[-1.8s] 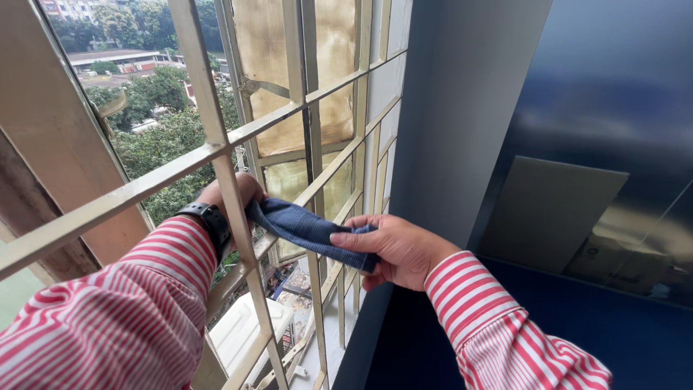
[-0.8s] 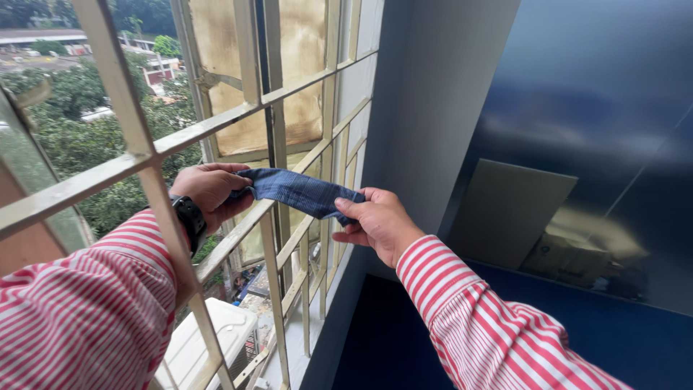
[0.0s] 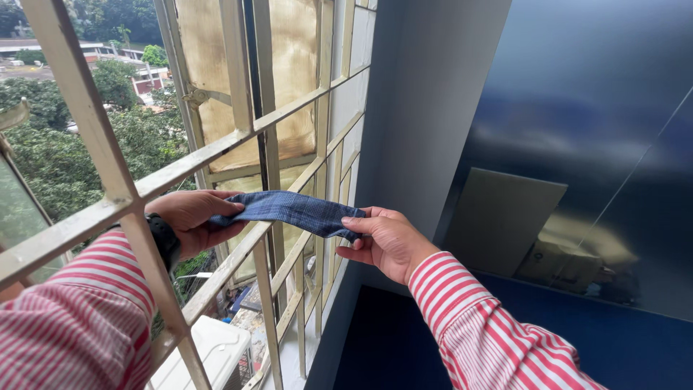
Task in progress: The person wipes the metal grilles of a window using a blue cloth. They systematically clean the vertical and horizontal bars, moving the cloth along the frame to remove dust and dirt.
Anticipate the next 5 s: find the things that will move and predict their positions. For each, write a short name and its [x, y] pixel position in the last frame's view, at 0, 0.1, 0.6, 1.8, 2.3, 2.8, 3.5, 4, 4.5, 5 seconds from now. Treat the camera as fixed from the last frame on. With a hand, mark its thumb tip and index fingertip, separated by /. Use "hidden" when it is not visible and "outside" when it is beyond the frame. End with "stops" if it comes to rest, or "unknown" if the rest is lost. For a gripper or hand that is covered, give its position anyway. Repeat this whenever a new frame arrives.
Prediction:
blue checked cloth: [292, 209] [292, 210] [301, 195] [294, 212] [290, 217] [288, 226] [258, 217] [204, 198] [273, 230] [285, 229]
left hand: [242, 202]/[250, 197] [241, 206]/[251, 202] [252, 189]/[255, 180] [243, 187]/[247, 191] [235, 187]/[230, 192] [235, 183]/[235, 181] [217, 170]/[214, 164] [239, 160]/[239, 156] [257, 181]/[261, 182] [242, 184]/[240, 178]
right hand: [345, 217]/[347, 216] [343, 219]/[346, 219] [354, 203]/[357, 204] [333, 236]/[336, 228] [339, 237]/[355, 233] [335, 255]/[349, 251] [315, 243]/[323, 237] [318, 247]/[320, 239] [281, 219]/[278, 220] [329, 234]/[331, 243]

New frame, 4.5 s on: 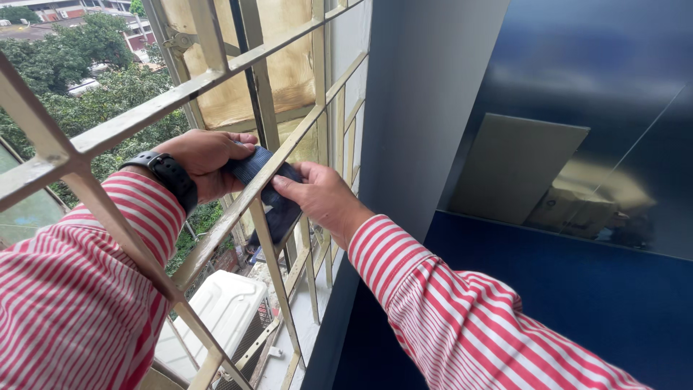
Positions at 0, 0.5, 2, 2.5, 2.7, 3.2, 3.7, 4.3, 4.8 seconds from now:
blue checked cloth: [271, 190] [281, 188] [276, 179] [283, 182] [271, 179] [281, 190] [285, 188] [254, 172] [269, 175]
left hand: [250, 139]/[254, 140] [233, 142]/[231, 136] [226, 134]/[224, 144] [227, 155]/[228, 146] [218, 141]/[217, 132] [235, 164]/[246, 164] [242, 170]/[252, 168] [216, 144]/[215, 137] [222, 153]/[230, 143]
right hand: [277, 177]/[274, 179] [326, 189]/[329, 199] [332, 176]/[334, 177] [350, 175]/[338, 162] [330, 181]/[323, 167] [307, 179]/[309, 209] [324, 227]/[327, 170] [289, 217]/[300, 221] [305, 192]/[310, 195]

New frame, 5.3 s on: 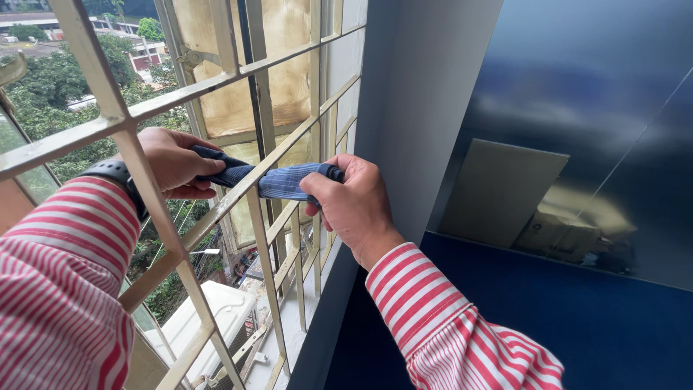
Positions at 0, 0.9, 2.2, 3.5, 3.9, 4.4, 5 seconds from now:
blue checked cloth: [266, 181] [273, 187] [265, 172] [280, 176] [258, 176] [276, 177] [271, 176]
left hand: [218, 162]/[221, 156] [231, 174]/[231, 169] [203, 143]/[202, 141] [217, 165]/[216, 159] [190, 133]/[182, 134] [211, 164]/[218, 153] [206, 149]/[213, 137]
right hand: [305, 177]/[309, 180] [295, 197]/[297, 202] [304, 175]/[307, 180] [342, 161]/[337, 169] [302, 183]/[306, 183] [331, 156]/[332, 157] [314, 171]/[322, 169]

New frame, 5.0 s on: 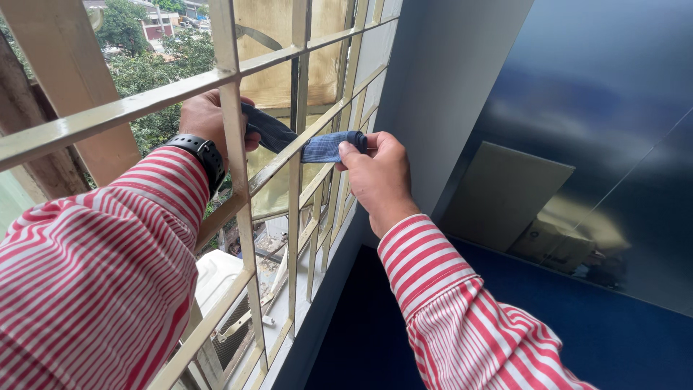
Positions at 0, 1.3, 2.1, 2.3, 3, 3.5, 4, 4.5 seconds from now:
left hand: [244, 117]/[251, 106] [236, 111]/[239, 109] [257, 138]/[260, 123] [262, 142]/[265, 125] [258, 128]/[255, 134] [263, 129]/[260, 124] [250, 118]/[249, 117] [253, 125]/[253, 127]
right hand: [346, 143]/[352, 143] [329, 149]/[339, 147] [357, 119]/[358, 123] [359, 116]/[360, 120] [329, 142]/[341, 149] [343, 125]/[341, 138] [330, 134]/[334, 144] [343, 124]/[348, 132]

